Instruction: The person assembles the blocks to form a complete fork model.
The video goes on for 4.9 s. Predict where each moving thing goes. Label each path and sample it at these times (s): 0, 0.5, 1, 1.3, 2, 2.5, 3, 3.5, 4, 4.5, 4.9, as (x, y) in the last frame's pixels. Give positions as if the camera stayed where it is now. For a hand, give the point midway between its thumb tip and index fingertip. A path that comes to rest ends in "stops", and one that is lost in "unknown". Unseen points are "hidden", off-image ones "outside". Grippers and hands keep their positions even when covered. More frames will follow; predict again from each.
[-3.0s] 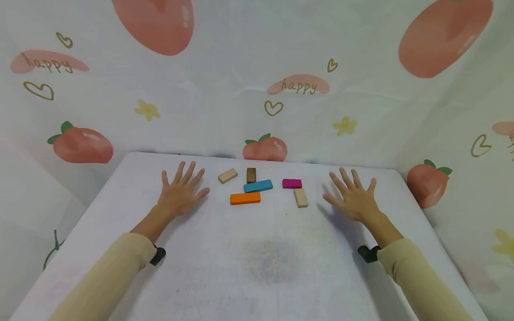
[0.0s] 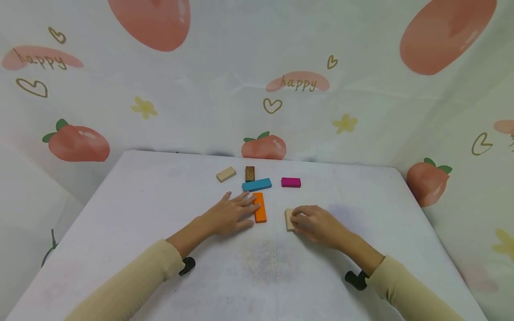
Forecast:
long orange block: (259, 207) (264, 208) hidden hidden hidden hidden hidden (272, 217) stops
light wooden block: (291, 219) (283, 230) (277, 238) (275, 239) (273, 244) stops
right hand: (291, 228) (284, 239) (277, 247) (275, 250) (273, 255) (274, 256) (273, 253) (273, 250) stops

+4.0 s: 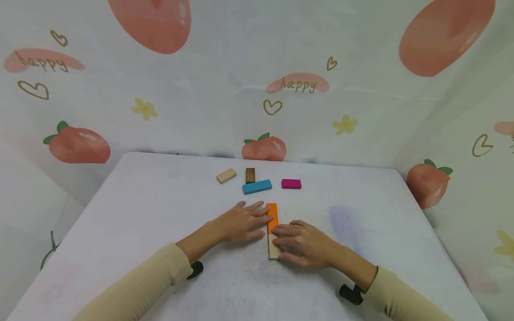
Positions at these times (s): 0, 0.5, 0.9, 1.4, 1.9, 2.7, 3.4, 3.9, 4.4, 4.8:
long blue block: (257, 186) (257, 186) (257, 186) (258, 186) (262, 189) (271, 198) hidden hidden (272, 199) (272, 199)
left hand: (267, 228) (268, 227) (260, 210) (250, 201) (253, 202) (260, 210) unknown

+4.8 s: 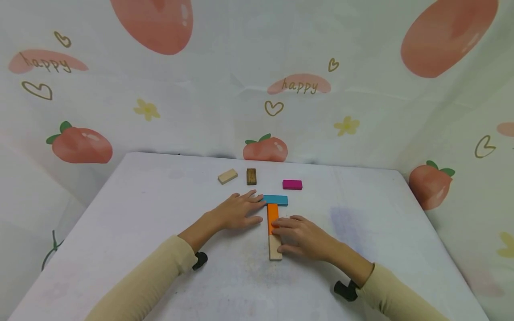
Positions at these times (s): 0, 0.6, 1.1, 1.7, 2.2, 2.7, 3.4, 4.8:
light wooden block: (227, 177) (227, 177) (227, 177) (227, 177) (227, 177) (228, 176) (231, 179) (242, 188)
left hand: (262, 213) (263, 211) (263, 211) (258, 205) (238, 185) (223, 183) (225, 184) (239, 196)

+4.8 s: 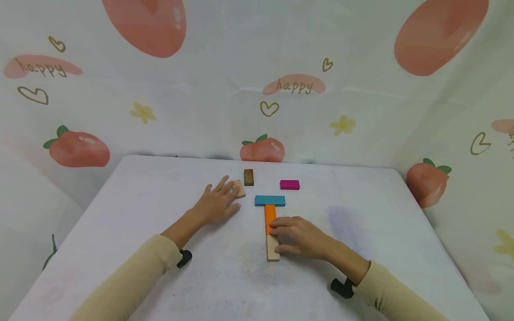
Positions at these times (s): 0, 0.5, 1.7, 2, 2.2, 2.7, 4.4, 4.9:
light wooden block: (239, 189) (244, 191) (250, 186) (252, 186) stops

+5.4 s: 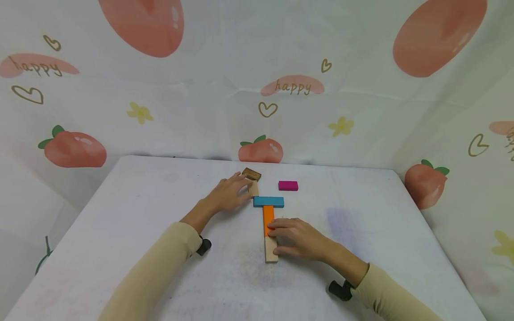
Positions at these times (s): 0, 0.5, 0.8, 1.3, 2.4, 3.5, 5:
dark brown wooden block: (251, 174) (251, 174) (252, 174) (255, 175) (266, 183) (267, 188) hidden
left hand: (249, 189) (254, 180) (259, 182) (256, 181) (271, 194) (268, 202) unknown

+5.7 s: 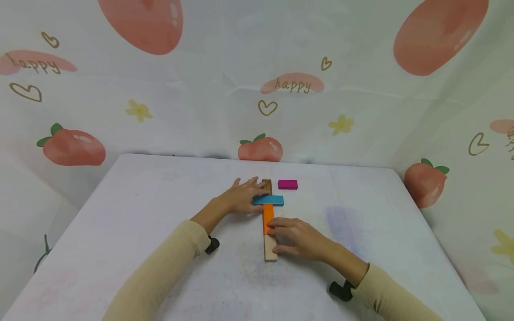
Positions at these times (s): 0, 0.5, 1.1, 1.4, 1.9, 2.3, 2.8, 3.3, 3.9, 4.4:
left hand: (265, 202) (264, 218) (265, 227) stops
right hand: (267, 245) (270, 240) (289, 200) (286, 193) (282, 193) (281, 195) (280, 197) (278, 200) (279, 196) (279, 195)

